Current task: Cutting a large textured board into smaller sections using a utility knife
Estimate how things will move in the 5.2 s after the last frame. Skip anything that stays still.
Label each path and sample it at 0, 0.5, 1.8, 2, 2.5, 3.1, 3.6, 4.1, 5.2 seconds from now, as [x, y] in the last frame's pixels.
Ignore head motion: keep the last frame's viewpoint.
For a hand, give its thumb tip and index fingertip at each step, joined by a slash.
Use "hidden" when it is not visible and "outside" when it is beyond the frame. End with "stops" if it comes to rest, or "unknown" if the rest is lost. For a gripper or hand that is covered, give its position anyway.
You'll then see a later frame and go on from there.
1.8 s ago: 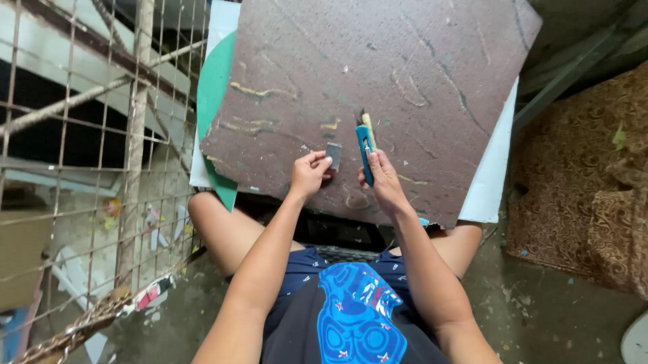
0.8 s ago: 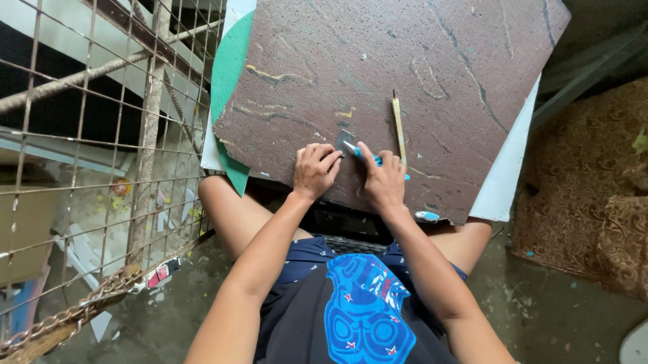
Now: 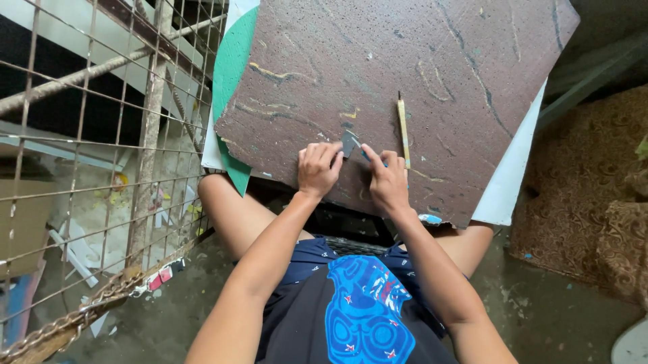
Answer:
blue utility knife: [377, 159] [383, 162] [389, 159] [385, 147] [377, 145] [381, 139] [389, 139] [396, 148] [391, 143]
small gray sharpening piece: [348, 144] [356, 143] [356, 139] [360, 127] stops
left hand: [341, 154]/[341, 146] [353, 149]/[348, 137] [351, 147]/[352, 132] [353, 135]/[357, 127] [352, 134]/[349, 134] [353, 135]/[347, 138] [353, 134]/[347, 135] [352, 138]/[347, 137] [349, 140]/[345, 140]
right hand: [375, 167]/[364, 147] [375, 163]/[368, 144] [382, 153]/[383, 146] [373, 137]/[375, 136] [362, 134]/[381, 142] [366, 128]/[384, 136] [372, 129]/[387, 135] [379, 142]/[374, 126] [377, 143]/[366, 133]

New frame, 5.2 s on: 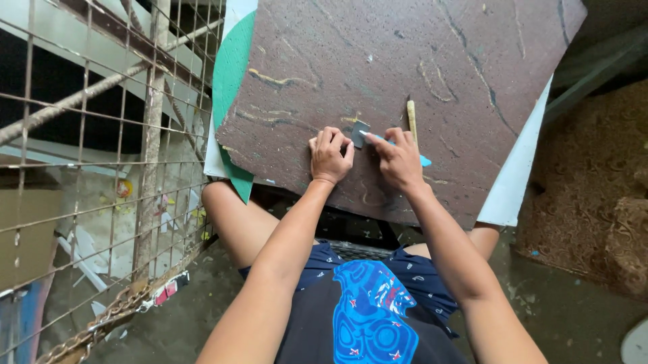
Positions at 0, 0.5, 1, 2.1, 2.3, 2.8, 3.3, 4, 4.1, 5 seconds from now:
blue utility knife: [393, 147] [390, 149] [391, 148] [387, 152] [384, 152] [389, 144] [388, 147] [386, 147] [384, 152] [416, 134]
small gray sharpening piece: [358, 133] [360, 134] [359, 136] [358, 132] [356, 130] [355, 129] [356, 129] [356, 125] [358, 126] [405, 123]
right hand: [379, 147]/[367, 137] [373, 151]/[363, 142] [374, 150]/[365, 139] [366, 139]/[377, 140] [363, 140]/[375, 140] [367, 129]/[379, 130] [367, 132]/[379, 134] [366, 131]/[378, 134] [363, 135]/[376, 138] [396, 130]/[407, 123]

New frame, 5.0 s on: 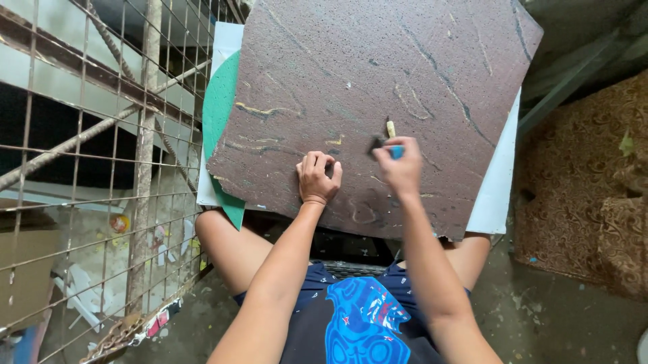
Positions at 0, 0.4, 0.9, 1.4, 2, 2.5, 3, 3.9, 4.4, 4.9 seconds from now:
blue utility knife: [397, 154] [500, 211] [412, 168] [504, 190] [519, 204] [410, 251] [492, 270] [523, 200] [474, 207] [506, 217]
yellowish pen-like stick: [392, 135] [392, 135] [399, 149] [503, 164] [511, 177] [381, 246] [462, 257] [501, 194] stops
small gray sharpening piece: [377, 147] [490, 182] [497, 178] [497, 178] [497, 178] [497, 178] [497, 178] [497, 178] [497, 178] hidden
left hand: [338, 165]/[332, 164] [337, 166]/[332, 163] [337, 168]/[333, 165] [337, 170]/[333, 165] [341, 217]/[370, 205] [347, 205]/[378, 186] [318, 205]/[345, 192] [317, 223]/[343, 210] [245, 95]/[212, 80] [241, 86]/[221, 94]
right hand: [378, 151]/[388, 144] [493, 184]/[505, 181] [393, 166]/[413, 144] [484, 179]/[506, 168] [500, 190]/[511, 181] [408, 258]/[401, 245] [465, 281]/[464, 262] [504, 187]/[520, 186] [457, 191]/[475, 183] [483, 203]/[502, 187]

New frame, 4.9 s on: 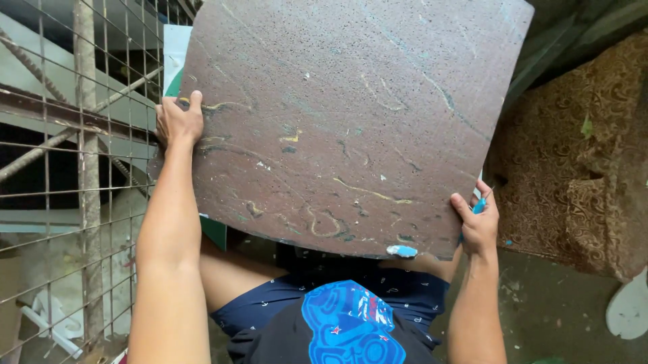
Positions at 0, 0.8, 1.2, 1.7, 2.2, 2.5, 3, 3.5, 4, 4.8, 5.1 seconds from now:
blue utility knife: [478, 208] [517, 278] [492, 284] [534, 259] [502, 247] [514, 292] [425, 306] [441, 331] [521, 316] [369, 34] [360, 23]
large brown textured board: [349, 99] [389, 104] [397, 114] [404, 78] [414, 92] [433, 127] [421, 120] [390, 152] [375, 169] [364, 147] [364, 147]
left hand: [199, 93]/[178, 102] [184, 72]/[177, 90] [168, 45]/[164, 62] outside/[139, 1] outside outside [206, 5]/outside [207, 130]/[179, 121] [200, 140]/[170, 128] [320, 135]/[306, 104] [319, 135]/[306, 104]
right hand: [455, 196]/[473, 179] [506, 259]/[537, 230] [471, 256]/[494, 262] [560, 217]/[549, 220] [515, 219]/[526, 233] [529, 277]/[533, 278] [427, 282]/[437, 303] [480, 315]/[453, 308] [538, 316]/[554, 298] [366, 41]/[376, 21] [359, 36]/[368, 11]

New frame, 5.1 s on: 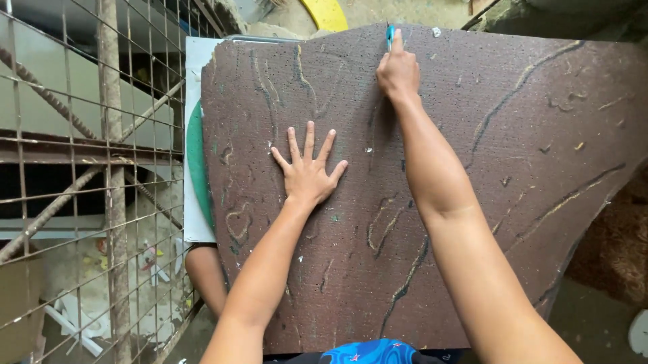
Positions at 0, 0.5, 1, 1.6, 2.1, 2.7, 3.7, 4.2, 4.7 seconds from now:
blue utility knife: [391, 40] [390, 40] [388, 43] [387, 71] [385, 98] [383, 125] [382, 145] [378, 141] [373, 176]
left hand: [346, 164]/[333, 130] [346, 165]/[333, 131] [346, 164]/[332, 131] [346, 164]/[333, 131] [346, 165]/[333, 131] [345, 165]/[334, 134] [347, 149]/[333, 116] [350, 158]/[343, 130] [351, 158]/[344, 129]
right hand: [389, 54]/[400, 28] [390, 56]/[396, 35] [391, 59]/[389, 50] [388, 86]/[391, 71] [384, 114]/[390, 92] [382, 140]/[389, 120] [380, 160]/[391, 134] [377, 156]/[383, 140] [372, 193]/[379, 174]

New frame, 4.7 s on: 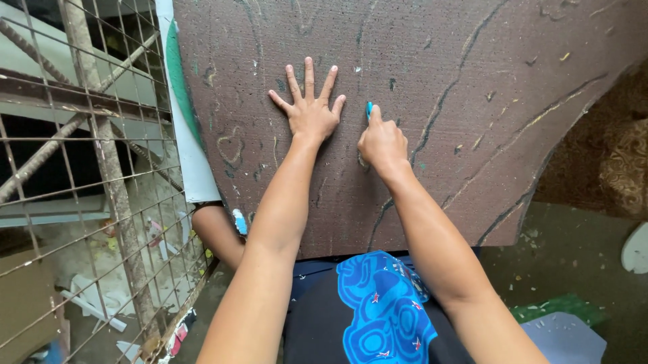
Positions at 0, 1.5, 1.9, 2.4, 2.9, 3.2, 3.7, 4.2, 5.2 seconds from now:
blue utility knife: [370, 113] [373, 152] [370, 150] [371, 116] [366, 112] [365, 116] [370, 161] [376, 204] [374, 209]
large brown textured board: [388, 103] [393, 101] [390, 93] [383, 69] [380, 79] stops
left hand: [345, 96]/[334, 66] [228, 137]/[190, 120] [206, 136]/[169, 120] [221, 123]/[184, 111] [338, 112]/[328, 82] stops
right hand: [370, 131]/[376, 111] [375, 171]/[379, 145] [371, 172]/[377, 140] [374, 134]/[375, 108] [367, 129]/[373, 105] [368, 132]/[371, 109] [373, 180]/[376, 153] [378, 224]/[380, 196] [379, 225]/[379, 202]

